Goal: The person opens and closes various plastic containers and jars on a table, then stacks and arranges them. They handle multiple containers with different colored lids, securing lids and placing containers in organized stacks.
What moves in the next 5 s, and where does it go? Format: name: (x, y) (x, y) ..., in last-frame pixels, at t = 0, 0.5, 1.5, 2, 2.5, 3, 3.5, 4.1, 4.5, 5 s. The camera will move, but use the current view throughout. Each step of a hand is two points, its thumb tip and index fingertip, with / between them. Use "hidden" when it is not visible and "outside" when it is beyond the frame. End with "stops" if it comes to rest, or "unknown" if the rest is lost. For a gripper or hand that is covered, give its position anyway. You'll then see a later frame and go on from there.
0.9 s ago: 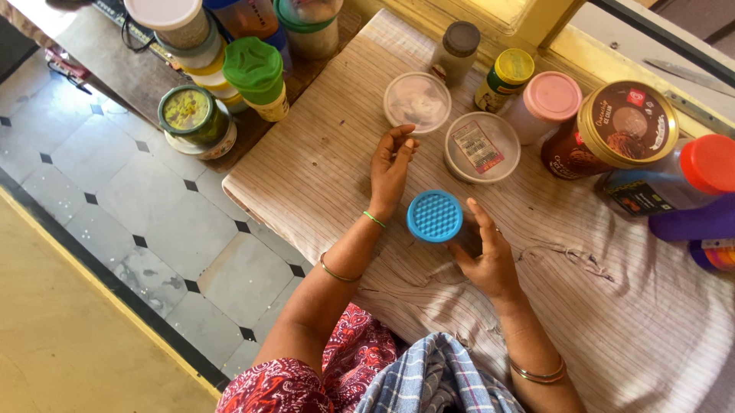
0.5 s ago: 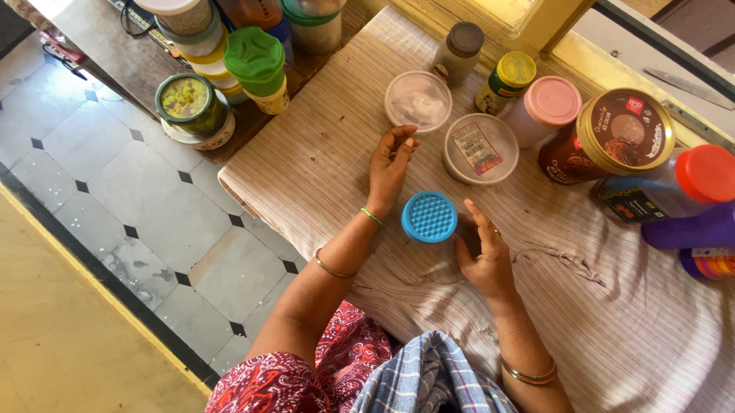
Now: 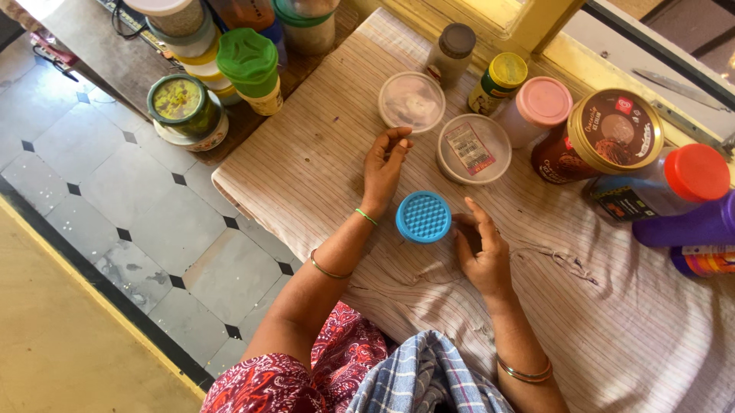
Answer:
large clear jar with light blue textured lid: (310, 6) (310, 6) (458, 16) (566, 214) (563, 220) (570, 214) (567, 215) stops
clear jar with round flat green lid: (309, 30) (309, 30) (309, 30) (309, 30) (309, 30) (309, 30) (309, 30) (309, 30) (309, 30) (305, 6)
left hand: (403, 142)/(408, 130) (396, 129)/(396, 116) (416, 67)/(440, 44) (530, 226)/(556, 215) (513, 225)/(535, 211) (533, 225)/(555, 193) (552, 225)/(569, 175) (509, 159)/(524, 105) (359, 39)/outside (329, 18)/(307, 17)
right hand: (455, 231)/(467, 199) (458, 230)/(470, 198) (485, 218)/(546, 195) (586, 238)/(607, 206) (614, 241)/(611, 211) (629, 232)/(603, 213) (614, 224)/(597, 221) (613, 224)/(605, 211) (618, 227)/(616, 211) (610, 218)/(604, 204)

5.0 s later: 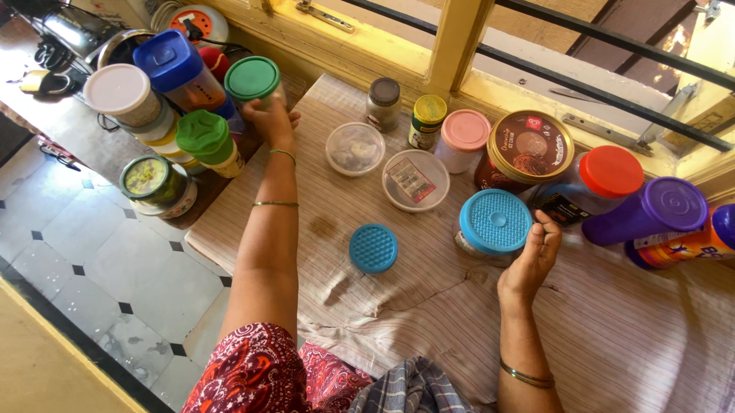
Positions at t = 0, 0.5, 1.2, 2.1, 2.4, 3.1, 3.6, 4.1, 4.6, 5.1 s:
large clear jar with light blue textured lid: (493, 226) (493, 226) (493, 226) (493, 226) (493, 226) (491, 216) (502, 215) (575, 270) (549, 258) (532, 252)
clear jar with round flat green lid: (256, 87) (262, 86) (563, 265) (567, 268) (567, 267) (563, 267) (509, 255) (499, 232) stops
left hand: (278, 92)/(261, 94) (263, 90)/(270, 96) (512, 263)/(504, 272) (513, 279)/(511, 269) (500, 256)/(502, 240) (499, 250)/(488, 198) (512, 255)/(499, 198) (570, 306)/(580, 248) (518, 278)/(519, 272) (520, 288)/(527, 282)
right hand: (541, 227)/(537, 214) (533, 225)/(527, 211) (630, 257)/(588, 224) (593, 247)/(589, 236) (591, 247)/(584, 236) (588, 248)/(585, 254) (512, 237)/(504, 242) (628, 252)/(617, 248) (602, 246)/(597, 245) (586, 242)/(574, 237)

